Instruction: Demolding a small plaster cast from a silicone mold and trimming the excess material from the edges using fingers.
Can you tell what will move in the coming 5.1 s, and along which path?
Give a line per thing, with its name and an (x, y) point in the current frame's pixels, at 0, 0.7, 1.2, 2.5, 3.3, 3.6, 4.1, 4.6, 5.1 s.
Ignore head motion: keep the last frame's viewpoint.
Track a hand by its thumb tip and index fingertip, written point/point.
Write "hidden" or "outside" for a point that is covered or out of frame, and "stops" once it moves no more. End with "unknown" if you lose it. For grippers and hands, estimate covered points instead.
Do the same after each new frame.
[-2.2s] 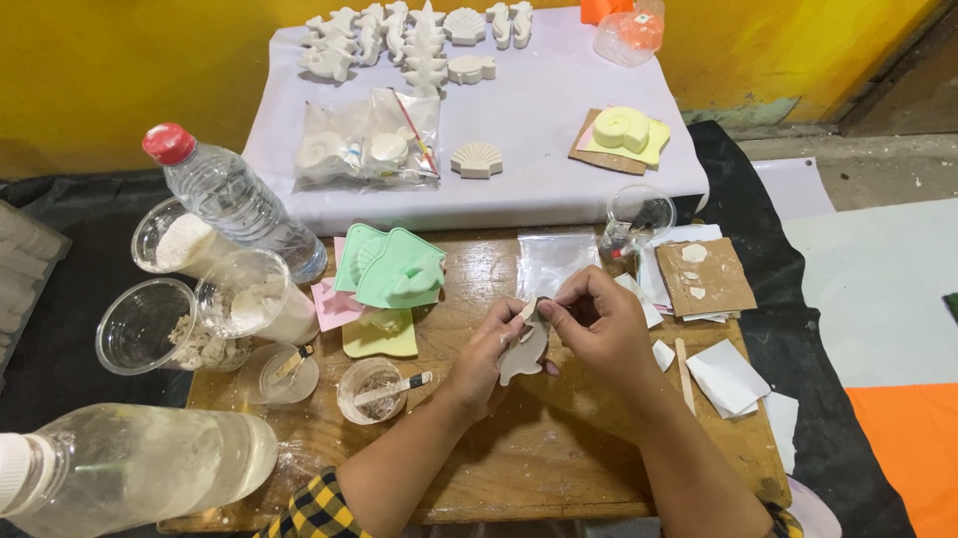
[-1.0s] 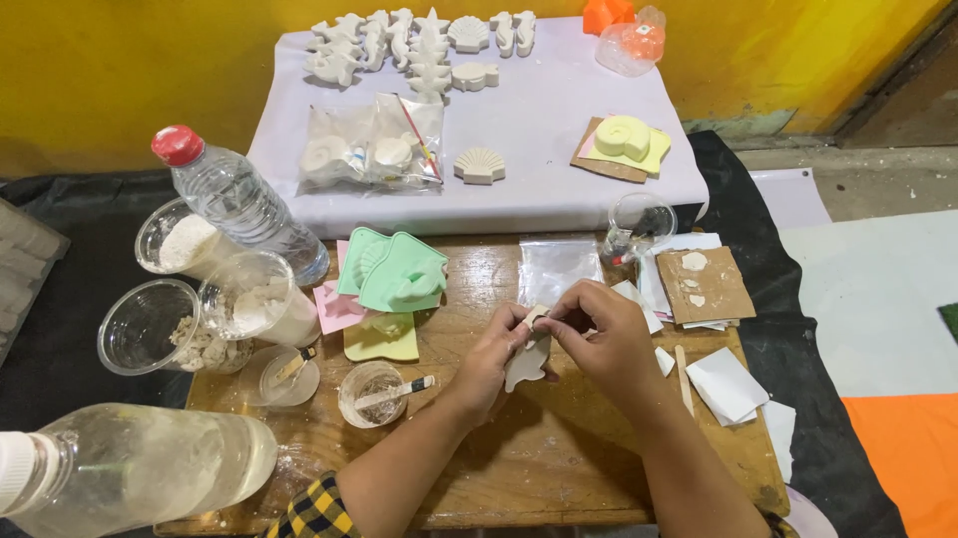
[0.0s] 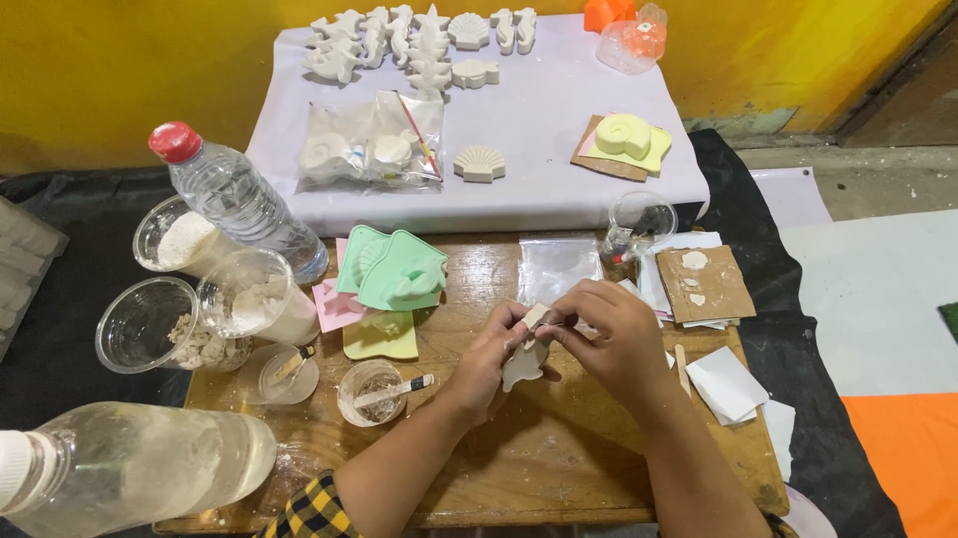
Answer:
white dolphin-shaped plaster cast: (525, 354) (528, 357) (531, 357) (533, 358) (517, 350) (519, 349) (517, 342) stops
small dark sandpaper scrap: (539, 330) hidden hidden (547, 319) (522, 341) (529, 326) (521, 338) (516, 350) (521, 352)
left hand: (523, 329)/(535, 325) (526, 331)/(538, 326) (530, 336)/(541, 330) (530, 336)/(541, 332) (509, 324)/(519, 316) (513, 320)/(531, 319) (509, 319)/(529, 315) stops
right hand: (543, 322)/(549, 321) (541, 323)/(548, 327) (546, 321)/(548, 325) (547, 309)/(560, 312) (530, 340)/(548, 341) (525, 334)/(552, 337) (520, 339)/(549, 345) (510, 353)/(546, 357) (511, 358)/(538, 358)

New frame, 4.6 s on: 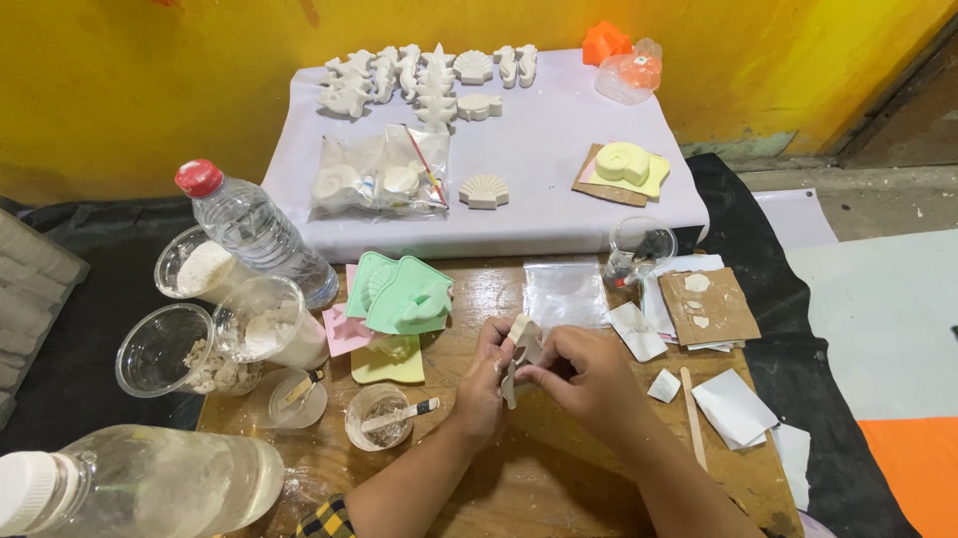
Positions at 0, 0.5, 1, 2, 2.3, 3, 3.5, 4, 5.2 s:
white dolphin-shaped plaster cast: (519, 359) (521, 357) (527, 367) (535, 378) (539, 381) (528, 373) (533, 378) (531, 376) (513, 360)
small dark sandpaper scrap: (519, 371) (524, 373) (533, 356) (539, 346) (540, 346) (538, 355) (545, 341) (544, 340) (526, 379)
left hand: (508, 339)/(524, 333) (511, 339)/(528, 335) (516, 342)/(533, 336) (526, 351)/(541, 344) (532, 352)/(547, 352) (523, 344)/(538, 346) (528, 348)/(543, 348) (523, 347)/(541, 343) (503, 341)/(514, 334)
right hand: (514, 374)/(549, 378) (515, 379)/(541, 379) (526, 354)/(555, 359) (538, 349)/(561, 357) (536, 353)/(559, 357) (537, 360)/(567, 367) (542, 343)/(568, 358) (541, 345)/(565, 357) (524, 369)/(544, 375)

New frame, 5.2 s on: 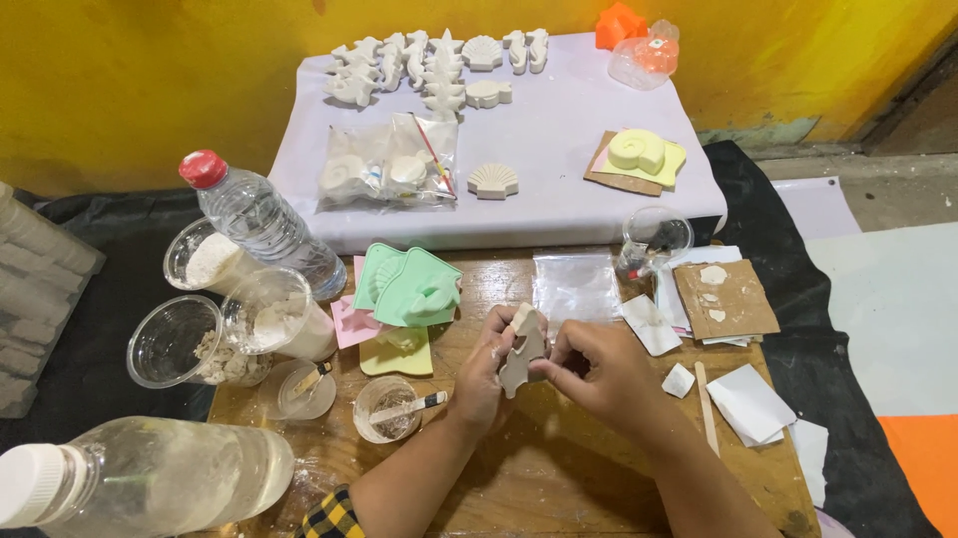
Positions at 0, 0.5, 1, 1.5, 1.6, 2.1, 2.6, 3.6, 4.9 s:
white dolphin-shaped plaster cast: (522, 351) (525, 349) (515, 341) (515, 327) (516, 329) (515, 327) (515, 327) (512, 328) (520, 323)
small dark sandpaper scrap: (536, 371) (535, 353) (536, 354) (525, 356) (530, 345) (520, 359) (530, 350) (538, 345) (526, 348)
left hand: (512, 331)/(524, 324) (518, 337)/(532, 321) (500, 318)/(516, 308) (491, 313)/(506, 291) stops

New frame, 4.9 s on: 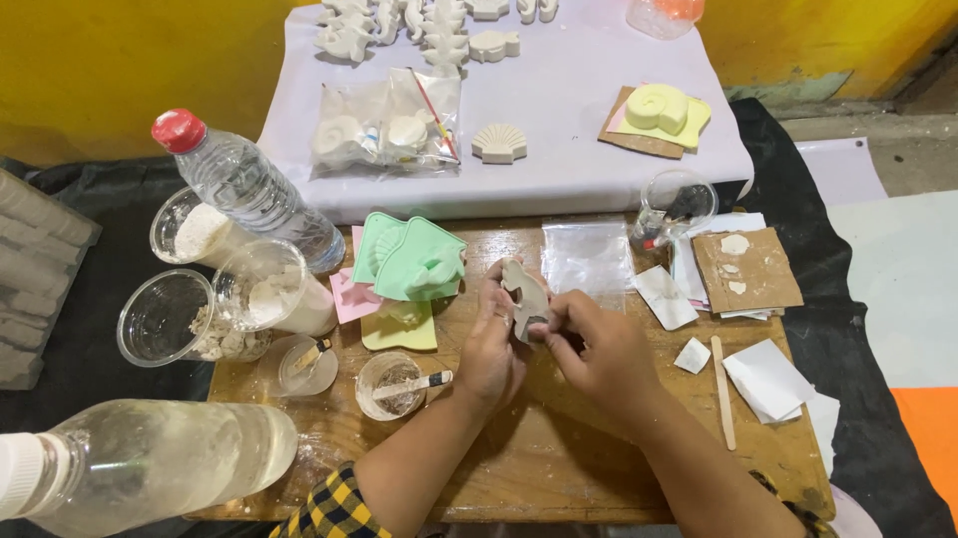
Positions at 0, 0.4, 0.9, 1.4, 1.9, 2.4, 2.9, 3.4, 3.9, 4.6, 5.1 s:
small dark sandpaper scrap: (534, 327) (537, 331) (535, 335) stops
left hand: (495, 294)/(512, 267) (497, 289)/(512, 265) (509, 296)/(524, 270) (505, 295)/(519, 271) (516, 304)/(524, 278) (509, 297)/(521, 274) (516, 304)/(526, 275) (514, 299)/(518, 275) (502, 292)/(511, 267) (502, 298)/(516, 272) (506, 301)/(516, 277)
right hand: (544, 335)/(554, 333) (544, 337)/(554, 337) (548, 343)/(553, 340) (554, 349)/(559, 347) (549, 348)/(554, 345) (559, 355)/(566, 351) (554, 355)/(559, 351) (550, 355)/(556, 347) (555, 357)/(560, 351) (545, 346)/(548, 332) (551, 349)/(551, 340)

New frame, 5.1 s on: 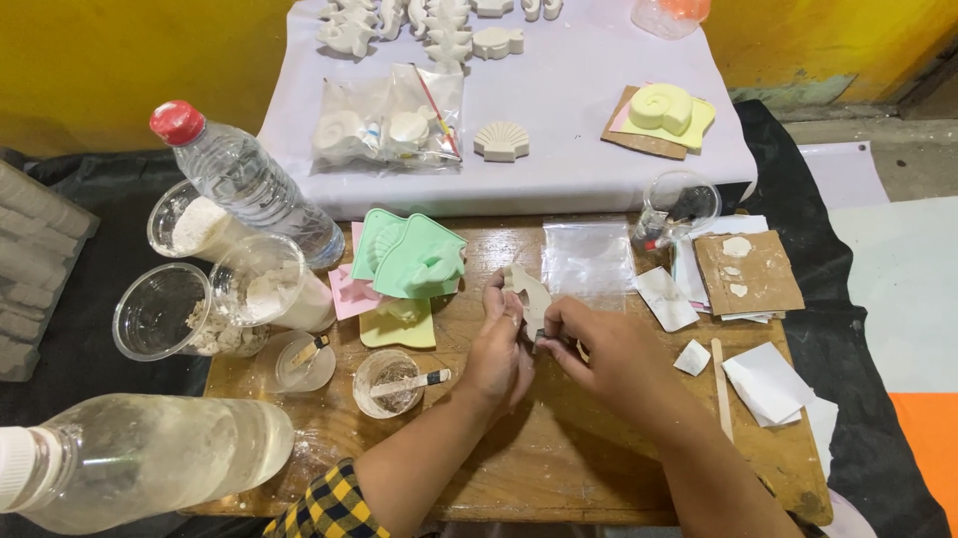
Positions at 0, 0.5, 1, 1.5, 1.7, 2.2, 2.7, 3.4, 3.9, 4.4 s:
white dolphin-shaped plaster cast: (533, 300) (535, 300) (539, 306) (539, 303) (540, 305) (543, 306) (542, 306) (547, 311) stops
small dark sandpaper scrap: (540, 338) (535, 340) (543, 321) (546, 327) (545, 318) (548, 320) (545, 338) (551, 324) (549, 320) (558, 310)
left hand: (507, 298)/(518, 274) (507, 298)/(513, 274) (525, 308)/(530, 281) (512, 299)/(521, 271) (526, 301)/(531, 272) (525, 306)/(531, 278) (527, 308)/(528, 279) stops
right hand: (552, 347)/(552, 338) (547, 350)/(547, 342) (553, 323)/(556, 319) (553, 331)/(554, 327) (554, 323)/(555, 321) (555, 320)/(557, 319) (555, 334)/(557, 329) (558, 324)/(562, 325) (556, 325)/(564, 326) (568, 314)/(571, 310)

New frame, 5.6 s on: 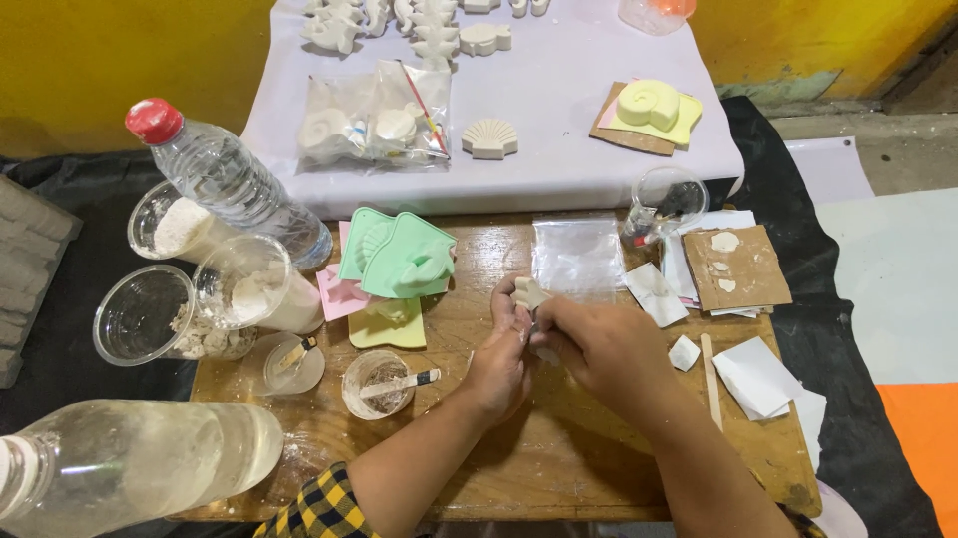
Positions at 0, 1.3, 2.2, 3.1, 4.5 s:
small dark sandpaper scrap: (534, 333) (531, 346) (532, 338) hidden (568, 301)
left hand: (517, 309)/(519, 281) (516, 304)/(520, 278) (505, 303)/(517, 277) (490, 298)/(496, 275) (496, 296)/(507, 269)
right hand: (542, 328)/(551, 335) (537, 342)/(544, 343) (541, 338)/(549, 338) (545, 346)/(550, 342) (572, 306)/(573, 304)

